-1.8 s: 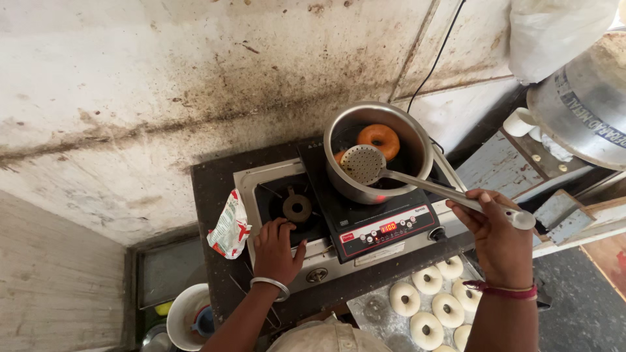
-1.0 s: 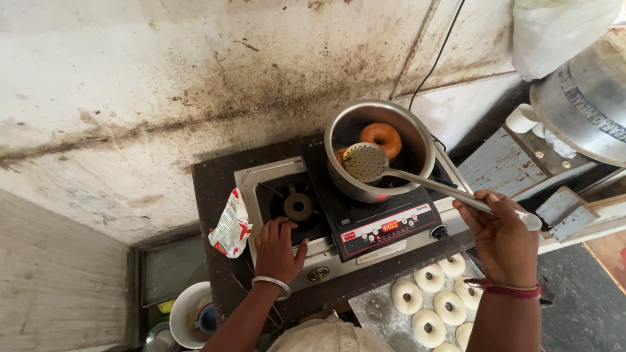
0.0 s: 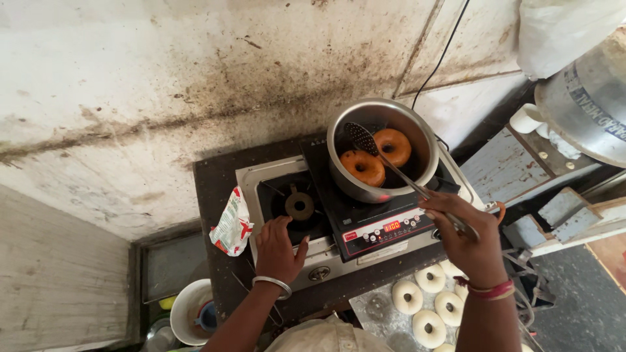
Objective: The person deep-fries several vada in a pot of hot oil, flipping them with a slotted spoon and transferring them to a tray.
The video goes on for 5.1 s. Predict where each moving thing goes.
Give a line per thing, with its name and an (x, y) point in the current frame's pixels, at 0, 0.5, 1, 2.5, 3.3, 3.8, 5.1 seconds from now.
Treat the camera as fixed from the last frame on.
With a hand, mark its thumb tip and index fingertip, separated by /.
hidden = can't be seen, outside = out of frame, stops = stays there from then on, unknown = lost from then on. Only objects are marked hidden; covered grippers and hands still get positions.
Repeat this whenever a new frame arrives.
long steel slotted spoon: (411, 183) (444, 184) (430, 177) (448, 188) (454, 183) (431, 190) (428, 185)
right hand: (430, 211)/(425, 203) (471, 214)/(470, 206) (452, 208)/(450, 201) (496, 186)/(483, 191) (508, 191)/(496, 193) (459, 223)/(459, 219) (459, 204)/(458, 200)

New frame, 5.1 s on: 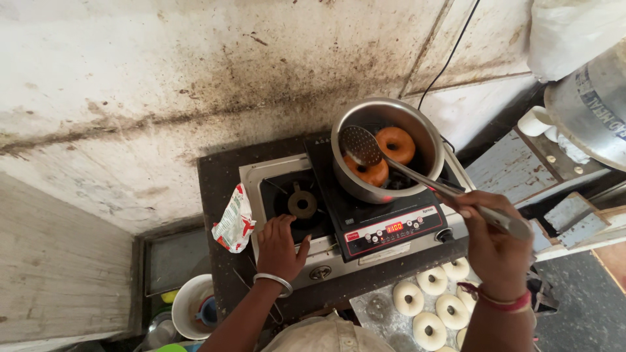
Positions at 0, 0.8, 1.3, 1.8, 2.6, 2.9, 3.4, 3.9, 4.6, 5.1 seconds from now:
long steel slotted spoon: (433, 185) (425, 181) (435, 179) (432, 187) (456, 182) (460, 189) (455, 189) (451, 182) stops
right hand: (465, 205)/(464, 201) (454, 207)/(451, 201) (465, 205)/(463, 201) (460, 212)/(463, 209) (489, 210)/(489, 206) (493, 215)/(491, 212) (485, 213)/(484, 205) (476, 208)/(477, 201) (470, 208)/(469, 202) (459, 211)/(458, 203)

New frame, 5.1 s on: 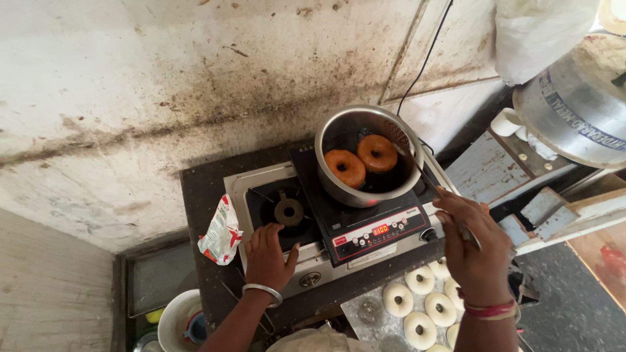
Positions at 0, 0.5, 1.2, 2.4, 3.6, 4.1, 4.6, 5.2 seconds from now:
long steel slotted spoon: (432, 186) (413, 181) (422, 200) (416, 189) (418, 205) (423, 201) (404, 200) (411, 198)
golden fried ring vada: (377, 154) (377, 154) (366, 154) (366, 143) (357, 150) (357, 150) (361, 149) (363, 141)
right hand: (442, 212)/(441, 204) (419, 196)/(418, 187) (436, 226)/(433, 213) (425, 211)/(418, 201) (437, 231)/(435, 218) (452, 224)/(441, 213) (424, 217)/(416, 211) (427, 219)/(420, 211)

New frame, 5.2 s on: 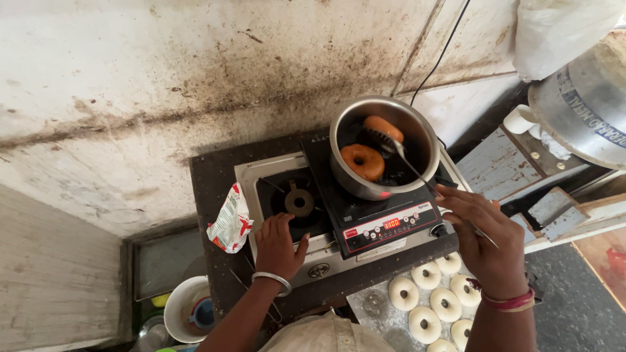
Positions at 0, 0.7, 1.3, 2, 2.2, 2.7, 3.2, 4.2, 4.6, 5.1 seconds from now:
long steel slotted spoon: (430, 189) (438, 179) (431, 190) (444, 207) (439, 206) (471, 196) (481, 201) (483, 193) (488, 192) (473, 196)
golden fried ring vada: (383, 129) (373, 138) (379, 140) (386, 141) stops
right hand: (446, 211)/(440, 202) (450, 204)/(449, 195) (451, 219)/(448, 216) (478, 235)/(474, 225) (470, 234)/(464, 226) (508, 231)/(503, 222) (515, 236)/(511, 225) (523, 222)/(518, 214) (529, 224)/(527, 214) (511, 223)/(508, 211)

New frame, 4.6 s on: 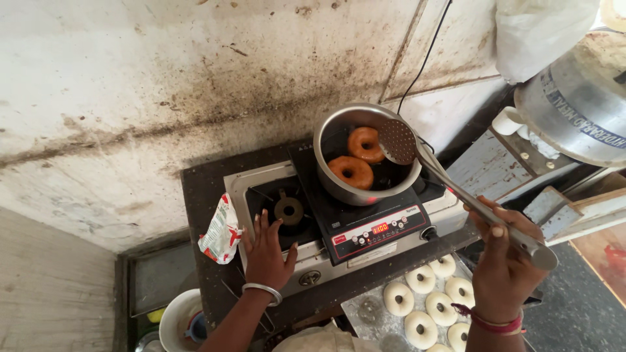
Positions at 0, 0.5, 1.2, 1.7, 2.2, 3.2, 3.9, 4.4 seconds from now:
long steel slotted spoon: (462, 194) (447, 198) (454, 195) (422, 174) (426, 200) (468, 228) outside (396, 332)
golden fried ring vada: (349, 173) (349, 173) (349, 173) (344, 172) (344, 174) (405, 169) (398, 310) (376, 299)
left hand: (294, 244)/(278, 220) (294, 243)/(279, 220) (294, 245)/(280, 222) (293, 245)/(280, 223) (293, 247)/(280, 223) (297, 249)/(288, 223) (308, 253)/(303, 227) (306, 254)/(302, 227)
right hand: (501, 224)/(499, 214) (483, 224)/(481, 212) (494, 205)/(486, 194) (470, 172)/(462, 167) (481, 206)/(471, 202) (533, 280)/(519, 270) outside outside/(397, 351)

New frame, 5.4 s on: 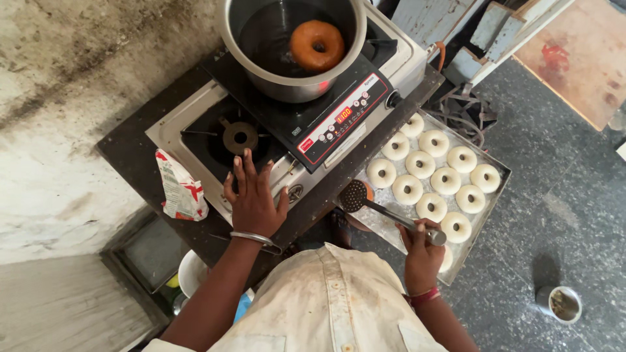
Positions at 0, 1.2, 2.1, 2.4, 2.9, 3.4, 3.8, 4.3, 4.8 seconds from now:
long steel slotted spoon: (392, 215) (366, 32) (377, 72) (377, 80) (395, 76) (444, 92) (457, 199) (437, 247) (408, 246)
golden fried ring vada: (317, 46) (317, 46) (274, 60) (272, 60) (290, 54) (371, 26) (397, 145) (397, 209) (386, 205)
left hand: (283, 187)/(267, 163) (274, 187)/(248, 168) (276, 186)/(252, 167) (275, 186)/(251, 167) (276, 187)/(253, 168) (280, 189)/(257, 165) (280, 189)/(262, 162) (282, 191)/(264, 164) (282, 194)/(266, 169)
right hand: (421, 226)/(418, 223) (412, 39)/(403, 34) (446, 66)/(435, 65) (439, 82)/(430, 78) (476, 78)/(462, 70) (522, 131)/(510, 127) (519, 236)/(510, 229) (477, 277)/(473, 271) (408, 280)/(408, 270)

